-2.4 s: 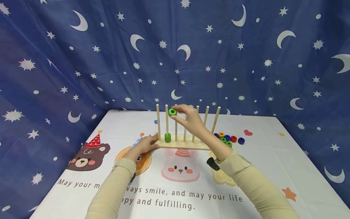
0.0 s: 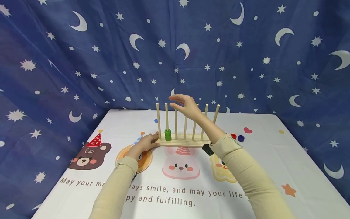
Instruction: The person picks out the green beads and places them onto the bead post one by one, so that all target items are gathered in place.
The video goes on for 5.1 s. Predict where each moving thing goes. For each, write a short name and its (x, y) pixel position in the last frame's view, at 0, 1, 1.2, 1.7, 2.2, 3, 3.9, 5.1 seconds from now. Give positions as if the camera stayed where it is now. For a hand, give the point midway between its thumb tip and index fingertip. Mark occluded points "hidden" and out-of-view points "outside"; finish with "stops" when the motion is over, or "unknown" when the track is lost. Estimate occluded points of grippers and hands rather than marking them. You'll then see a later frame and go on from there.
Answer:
green wooden bead: (229, 142) (229, 142) (229, 142) (229, 142) (229, 142) (229, 142) (229, 142) (231, 135)
right hand: (169, 102) (203, 115) (208, 119) (218, 127) (225, 132) (229, 139) (228, 142) (230, 136)

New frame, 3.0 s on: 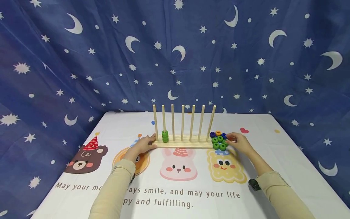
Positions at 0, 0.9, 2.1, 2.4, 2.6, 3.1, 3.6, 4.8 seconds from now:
green wooden bead: (225, 143) (225, 142) (228, 135) (225, 136) (222, 136) (212, 133) (202, 130) (182, 119)
right hand: (226, 139) (225, 142) (227, 137) (224, 136) (221, 137) (210, 134) (201, 130) (181, 119)

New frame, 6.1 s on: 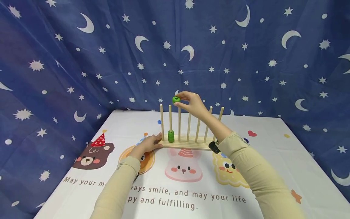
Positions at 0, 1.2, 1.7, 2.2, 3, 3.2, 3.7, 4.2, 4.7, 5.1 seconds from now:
green wooden bead: (176, 100) (171, 130) stops
right hand: (174, 101) (168, 103) (168, 103) (174, 106) (192, 117) (198, 120) (211, 129) (221, 138) (229, 141) (227, 144)

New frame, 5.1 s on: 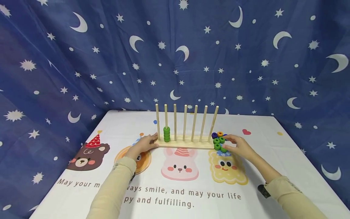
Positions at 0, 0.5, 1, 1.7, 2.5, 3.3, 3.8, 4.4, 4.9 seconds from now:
green wooden bead: (224, 150) (224, 150) (224, 149) (224, 148) (223, 146) (214, 145) (206, 143) (195, 138) (182, 130)
right hand: (222, 142) (223, 146) (222, 149) (222, 148) (222, 146) (212, 146) (205, 144) (193, 138) (181, 130)

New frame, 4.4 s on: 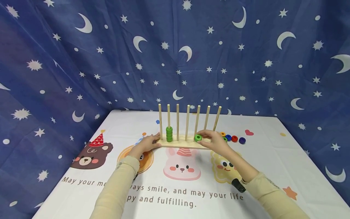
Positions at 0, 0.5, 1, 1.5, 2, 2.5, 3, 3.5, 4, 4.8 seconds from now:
green wooden bead: (198, 138) (185, 130) (177, 122) (171, 113) (168, 105) (171, 100) (169, 101) (169, 126) stops
right hand: (196, 138) (184, 130) (176, 122) (169, 114) (167, 105) (170, 101) (168, 102) (168, 103) (176, 102) (207, 116)

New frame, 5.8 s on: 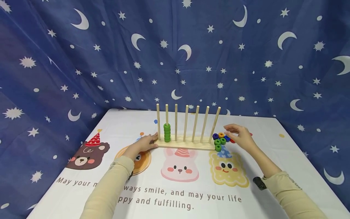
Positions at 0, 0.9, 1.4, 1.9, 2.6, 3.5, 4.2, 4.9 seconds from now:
green wooden bead: (223, 141) (223, 141) (223, 141) (224, 141) (224, 141) (213, 141) (203, 136) (191, 126)
right hand: (224, 130) (224, 140) (223, 141) (223, 142) (224, 142) (213, 141) (202, 136) (191, 127)

